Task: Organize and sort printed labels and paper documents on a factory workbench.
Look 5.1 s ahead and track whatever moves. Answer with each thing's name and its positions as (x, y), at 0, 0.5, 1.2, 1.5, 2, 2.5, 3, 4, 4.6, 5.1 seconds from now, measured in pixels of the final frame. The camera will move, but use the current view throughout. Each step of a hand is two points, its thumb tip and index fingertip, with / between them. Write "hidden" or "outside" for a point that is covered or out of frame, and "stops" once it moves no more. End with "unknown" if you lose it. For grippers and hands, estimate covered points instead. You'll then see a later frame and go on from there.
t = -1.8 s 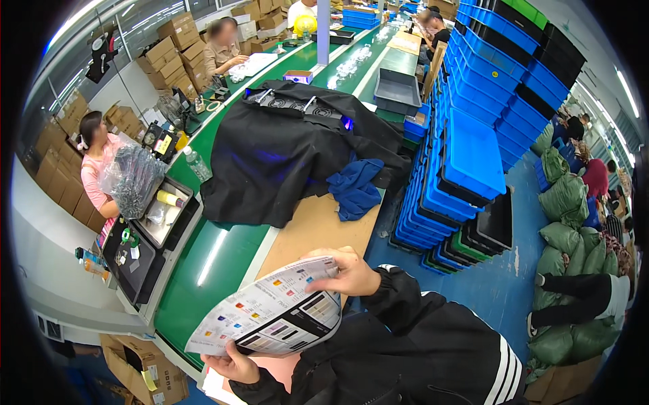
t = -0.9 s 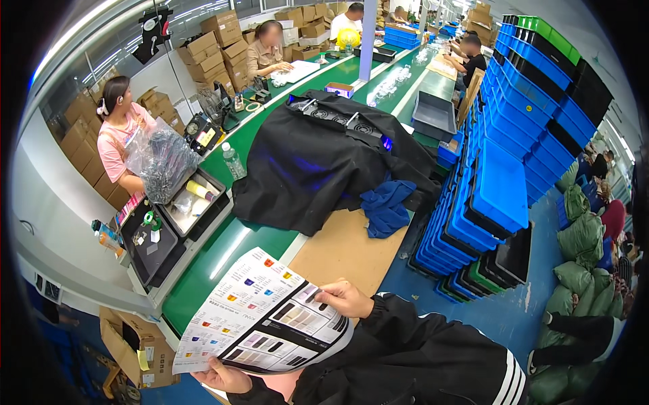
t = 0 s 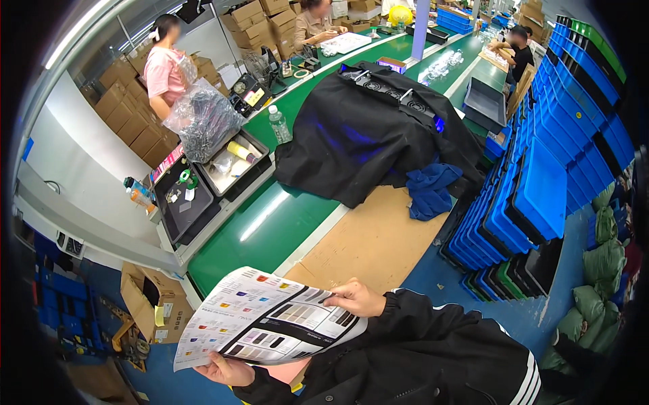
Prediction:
large printed color chart sheet: (266, 321) (259, 316) (253, 313) (250, 313) (249, 309) (254, 299) (253, 294) (319, 277) (302, 275) (316, 271)
left hand: (210, 354)/(189, 348) (204, 348)/(185, 343) (203, 347)/(186, 344) (204, 346)/(187, 343) (206, 341)/(191, 340) (218, 341)/(199, 337) (223, 329)/(204, 326) (286, 313)/(274, 297) (270, 311)/(266, 303) (268, 303)/(261, 298)
right hand: (329, 302)/(328, 304) (332, 297)/(332, 301) (338, 294)/(338, 298) (343, 291)/(341, 293) (352, 284)/(345, 287) (355, 273)/(351, 273) (326, 262)/(328, 264) (354, 184)/(352, 193) (382, 259)/(370, 232) (384, 241)/(377, 227)

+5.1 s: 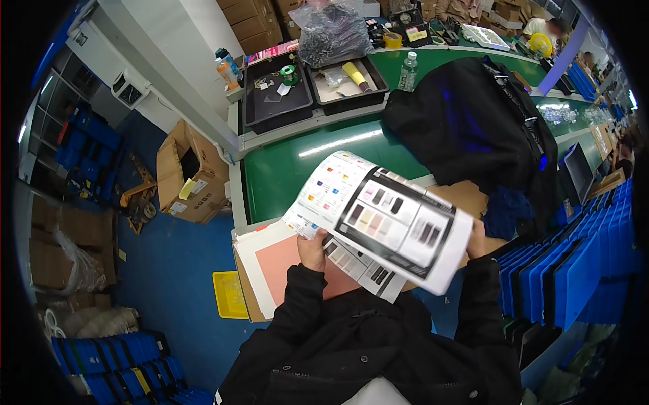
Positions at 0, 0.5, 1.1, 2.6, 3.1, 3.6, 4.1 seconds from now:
large printed color chart sheet: (383, 221) (417, 164) (408, 181) (398, 246) (398, 269) (394, 271) (388, 275)
left hand: (322, 228)/(315, 219) (302, 223)/(281, 200) (326, 201)/(328, 164) (364, 245)/(360, 236) (381, 257)/(375, 250) (358, 264)/(357, 259) (375, 276)/(372, 267)
right hand: (454, 230)/(454, 214) (492, 202)/(483, 198) (469, 237)/(491, 197) (432, 260)/(435, 243) (404, 260)/(408, 250) (421, 263)/(425, 258) (404, 274)/(413, 273)

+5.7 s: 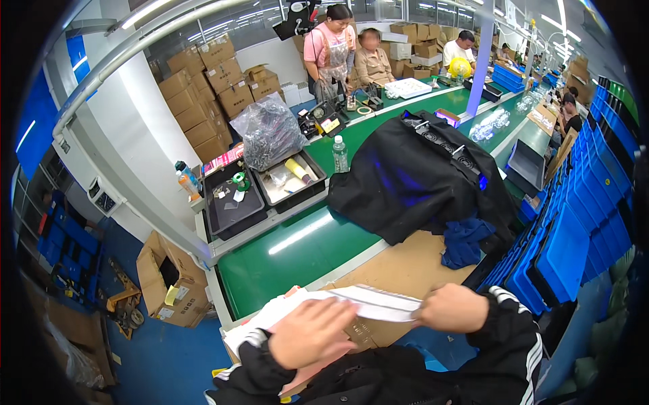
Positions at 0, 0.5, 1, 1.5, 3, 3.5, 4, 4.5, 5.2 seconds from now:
large printed color chart sheet: (370, 304) (376, 344) (371, 334) (385, 352) (359, 323) (328, 315) (342, 315) (351, 315) (420, 237)
left hand: (348, 336)/(346, 309) (355, 357)/(346, 351) (368, 342)/(359, 340) (328, 367)/(333, 357) (292, 321)/(273, 311) (316, 321)/(307, 309) (322, 293)/(324, 291) (326, 290)/(327, 288) (317, 277)/(318, 273)
right hand: (423, 322)/(431, 313) (424, 323)/(426, 315) (383, 347)/(385, 330) (459, 339)/(454, 329) (452, 299)/(440, 292) (409, 312)/(390, 280) (353, 292)/(359, 279) (350, 289)/(361, 282) (363, 273)/(366, 273)

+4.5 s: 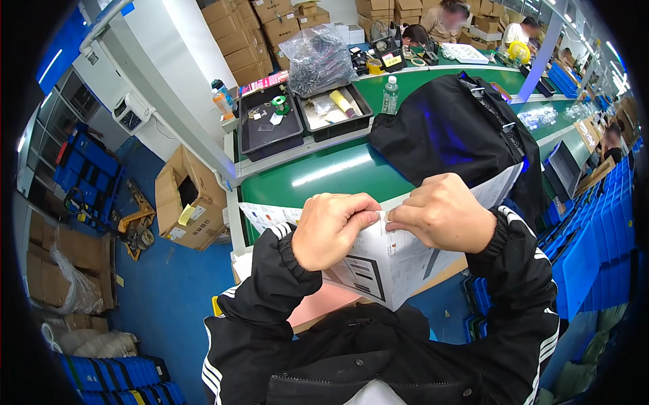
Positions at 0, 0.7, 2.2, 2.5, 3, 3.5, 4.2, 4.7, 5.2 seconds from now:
large printed color chart sheet: (390, 253) (478, 186) (422, 219) (459, 263) (338, 275) (294, 274) (300, 279) (423, 233) (526, 176)
torn half of printed chart sheet: hidden (266, 225) (276, 264) (250, 279) (273, 285) hidden hidden hidden hidden
stack of pink and white papers: (319, 299) (319, 299) (319, 299) (319, 299) (319, 299) (319, 299) (277, 283) (343, 294) (463, 237)
left hand: (370, 219)/(371, 217) (361, 203)/(364, 200) (210, 213)/(211, 213) (191, 250)/(194, 250) (249, 272)/(242, 264) (255, 290)/(249, 288) (263, 288)/(256, 285) (266, 279)/(264, 263) (290, 268)/(277, 254)
right hand: (397, 223)/(410, 218) (412, 210)/(417, 209) (486, 256)/(496, 260) (539, 249)/(545, 249) (374, 223)/(378, 211) (346, 259)/(353, 234) (357, 285)/(365, 276) (388, 280)/(386, 270) (422, 270)/(415, 264)

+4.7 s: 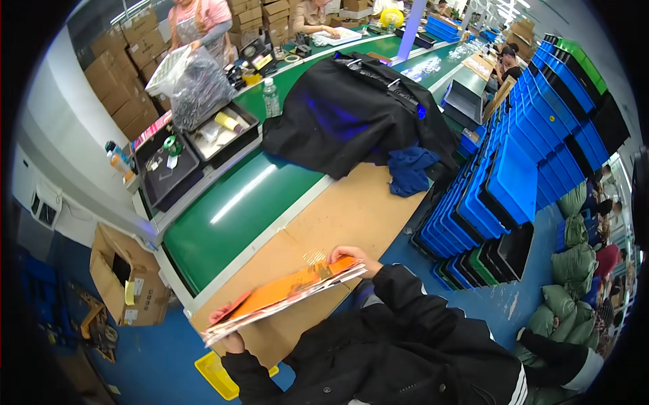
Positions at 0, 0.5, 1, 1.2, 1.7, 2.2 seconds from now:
large printed color chart sheet: (346, 211) (426, 119) (465, 70) (487, 96) (478, 108) (486, 103)
stack of pink and white papers: (284, 296) (361, 215) (466, 71) (486, 97) (478, 109) (485, 104)
left hand: (227, 322)/(217, 308) (242, 301)/(223, 293) (343, 244)/(337, 242) (354, 248)/(350, 247) (346, 264)/(342, 265) (348, 220)/(347, 221)
right hand: (337, 270)/(330, 261) (364, 245)/(354, 243) (471, 107)/(470, 105) (480, 110)/(479, 111) (468, 118)/(461, 120) (438, 140)/(435, 140)

